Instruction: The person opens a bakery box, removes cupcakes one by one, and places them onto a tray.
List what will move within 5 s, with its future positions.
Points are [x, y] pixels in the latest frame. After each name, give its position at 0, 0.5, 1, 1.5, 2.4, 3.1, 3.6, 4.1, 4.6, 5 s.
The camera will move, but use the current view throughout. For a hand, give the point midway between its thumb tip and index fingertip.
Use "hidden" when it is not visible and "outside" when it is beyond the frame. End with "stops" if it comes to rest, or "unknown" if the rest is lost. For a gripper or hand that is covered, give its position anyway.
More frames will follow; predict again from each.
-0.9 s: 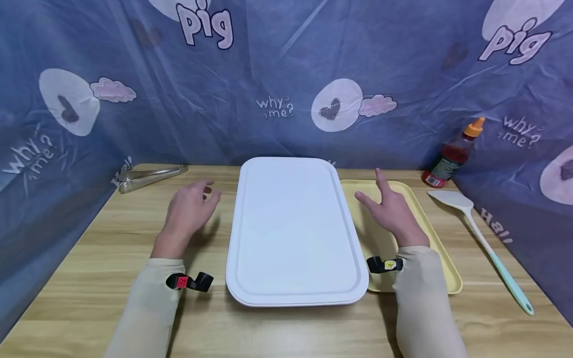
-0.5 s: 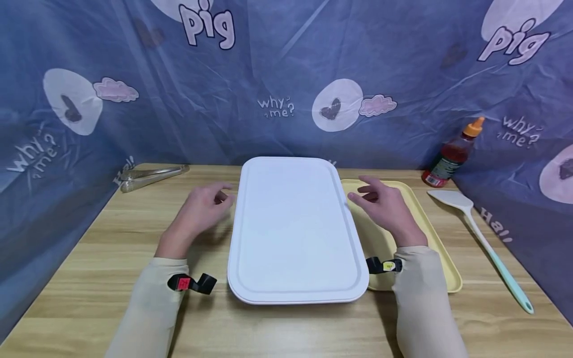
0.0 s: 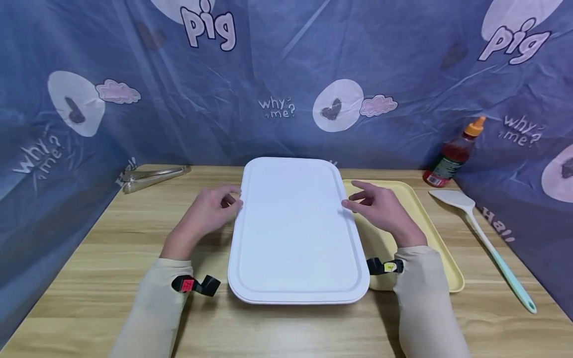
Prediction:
white box lid: [295, 227] [295, 227] [296, 226] [290, 219] [222, 233] [162, 246] [146, 258] [147, 264] [146, 264] [153, 260]
left hand: [245, 198] [248, 202] [250, 206] [244, 199] [173, 215] [116, 233] [97, 241] [103, 248] [113, 250] [120, 246]
right hand: [354, 192] [353, 193] [349, 199] [344, 199] [280, 208] [218, 225] [192, 238] [186, 247] [190, 248] [192, 246]

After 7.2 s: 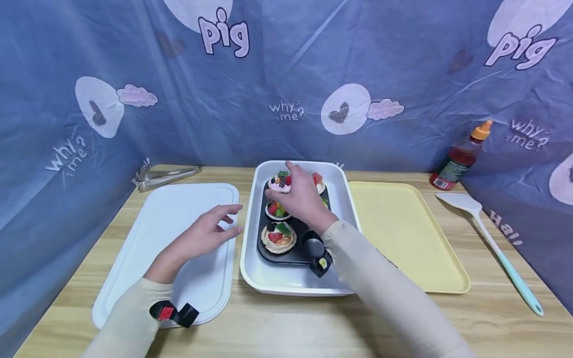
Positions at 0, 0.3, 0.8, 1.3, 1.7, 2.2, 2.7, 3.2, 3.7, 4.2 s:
left hand: [244, 219] [255, 218] [256, 219] [256, 220] stops

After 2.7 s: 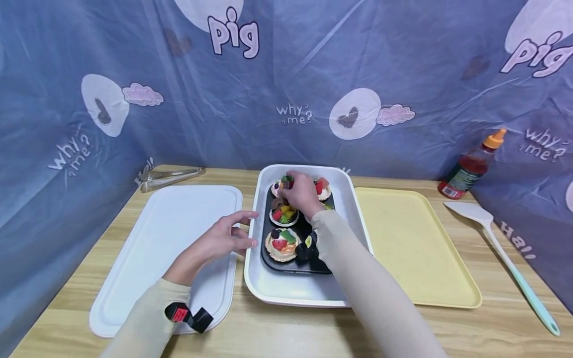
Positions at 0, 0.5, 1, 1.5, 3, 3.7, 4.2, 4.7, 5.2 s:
pink frosted berry cupcake: [284, 187] [285, 187] [284, 188] [285, 188] [286, 185] [293, 177] [306, 174] [321, 173] [347, 174]
right hand: [287, 182] [287, 183] [286, 183] [286, 183] [286, 181] [294, 169] [308, 165] [326, 165] [352, 166]

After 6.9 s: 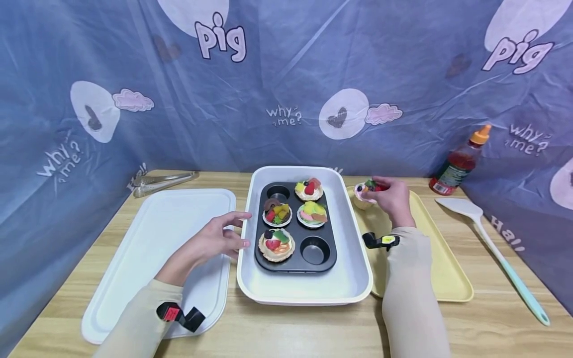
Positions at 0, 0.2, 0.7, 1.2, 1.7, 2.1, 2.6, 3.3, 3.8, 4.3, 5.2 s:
right hand: [375, 187] [374, 188] [373, 187] [390, 174] [357, 163] [321, 163] [311, 171] [310, 182] stops

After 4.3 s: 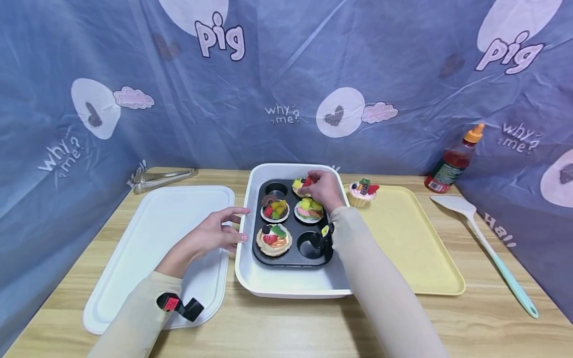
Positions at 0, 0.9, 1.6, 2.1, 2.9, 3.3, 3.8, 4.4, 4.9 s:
cream cupcake with strawberry and yellow fruit: [304, 186] [305, 186] [307, 186] [306, 183] [317, 181] [328, 180] [345, 175] [396, 176] [400, 188]
right hand: [309, 184] [309, 183] [308, 185] [311, 176] [324, 172] [336, 172] [354, 167] [408, 167] [411, 180]

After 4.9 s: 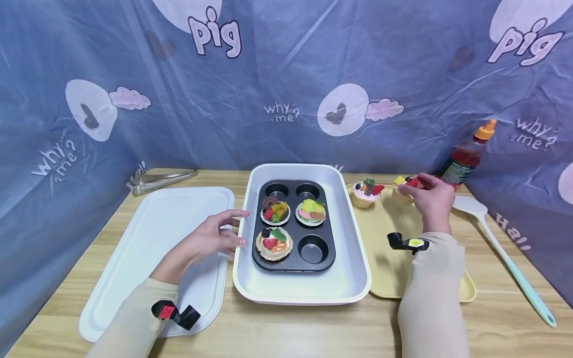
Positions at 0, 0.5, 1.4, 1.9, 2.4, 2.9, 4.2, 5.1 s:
right hand: [418, 180] [416, 187] [418, 186] [420, 169] [384, 154] [337, 160] [271, 201] [270, 209]

